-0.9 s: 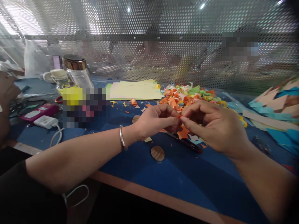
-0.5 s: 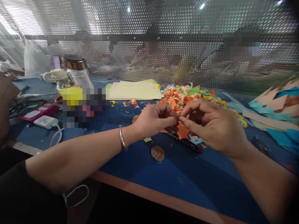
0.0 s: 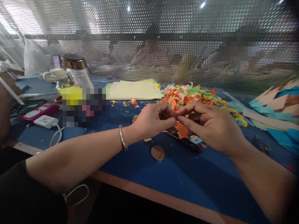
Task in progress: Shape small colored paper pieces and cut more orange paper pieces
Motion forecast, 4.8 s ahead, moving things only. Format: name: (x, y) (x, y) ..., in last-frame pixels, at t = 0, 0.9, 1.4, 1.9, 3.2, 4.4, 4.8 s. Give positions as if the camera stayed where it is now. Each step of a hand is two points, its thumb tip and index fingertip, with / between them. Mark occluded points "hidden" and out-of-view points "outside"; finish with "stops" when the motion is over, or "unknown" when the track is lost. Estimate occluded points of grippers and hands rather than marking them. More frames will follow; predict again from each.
left hand: (178, 122)/(173, 120) (190, 125)/(175, 123) (187, 118)/(174, 117) (183, 114)/(177, 117) (176, 115)/(172, 111) (156, 142)/(153, 133) (152, 124)/(154, 126)
right hand: (176, 119)/(177, 118) (178, 116)/(178, 118) (181, 115)/(179, 116) (178, 115)/(180, 116) (179, 114)/(179, 117) (179, 118)/(179, 120) (179, 118)/(179, 121)

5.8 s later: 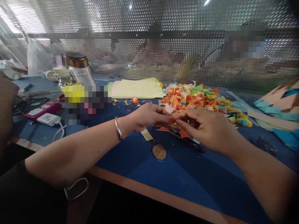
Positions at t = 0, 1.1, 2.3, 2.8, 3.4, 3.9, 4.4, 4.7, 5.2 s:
left hand: (176, 124)/(173, 121) (172, 116)/(167, 117) (177, 116)/(174, 116) (175, 114)/(173, 114) (179, 115)/(181, 113) (182, 114)/(183, 113) (175, 117)/(174, 112) (175, 118)/(171, 113) (178, 118)/(171, 112)
right hand: (178, 121)/(178, 125) (174, 121)/(171, 118) (179, 117)/(175, 118) (179, 117)/(175, 118) (181, 119)/(180, 121) (181, 119)/(181, 124) (180, 119)/(181, 123) stops

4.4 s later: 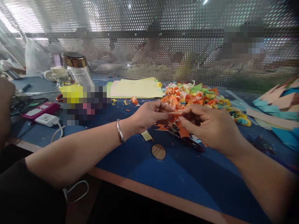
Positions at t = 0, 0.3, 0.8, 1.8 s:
right hand: (179, 119)/(180, 122) (179, 119)/(179, 122) (179, 118)/(179, 121) (185, 113)/(183, 116)

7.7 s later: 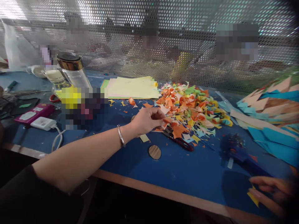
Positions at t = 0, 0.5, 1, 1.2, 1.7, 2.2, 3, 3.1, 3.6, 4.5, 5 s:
small orange paper petal: (164, 120) (165, 120) (164, 120) (164, 121) (170, 125) (170, 125) (172, 125) (172, 125) (172, 125) (174, 123) (175, 127)
left hand: (170, 125)/(164, 121) (169, 124)/(165, 121) (166, 124)/(164, 120) (169, 125)/(164, 122) (168, 129)/(167, 126) (166, 128)/(167, 125) (174, 128)/(171, 124) (174, 127)/(170, 125) (173, 126)/(169, 125) (179, 122)/(169, 122) (180, 124)/(169, 121)

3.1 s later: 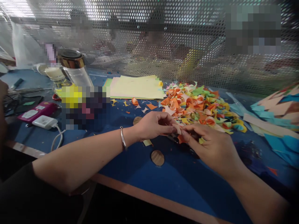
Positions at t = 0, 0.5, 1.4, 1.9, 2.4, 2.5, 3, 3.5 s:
left hand: (180, 131)/(176, 129) (179, 130)/(174, 129) (186, 127)/(174, 126) (187, 128)/(175, 125) (185, 123)/(178, 123) (184, 123)/(178, 123) (185, 123)/(179, 126) (182, 125)/(183, 128)

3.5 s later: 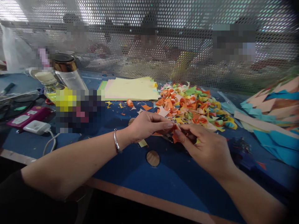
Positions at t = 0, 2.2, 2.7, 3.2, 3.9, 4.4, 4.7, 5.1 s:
small orange paper petal: (176, 126) (173, 129) (175, 134) (172, 132) (173, 135) stops
blue hot glue gun: (249, 162) hidden hidden hidden (209, 167) (209, 167) (210, 167) (214, 167)
left hand: (175, 125)/(176, 128) (175, 129)/(166, 128) (175, 133)/(170, 133) (172, 132)/(165, 133) (175, 135)/(167, 136) stops

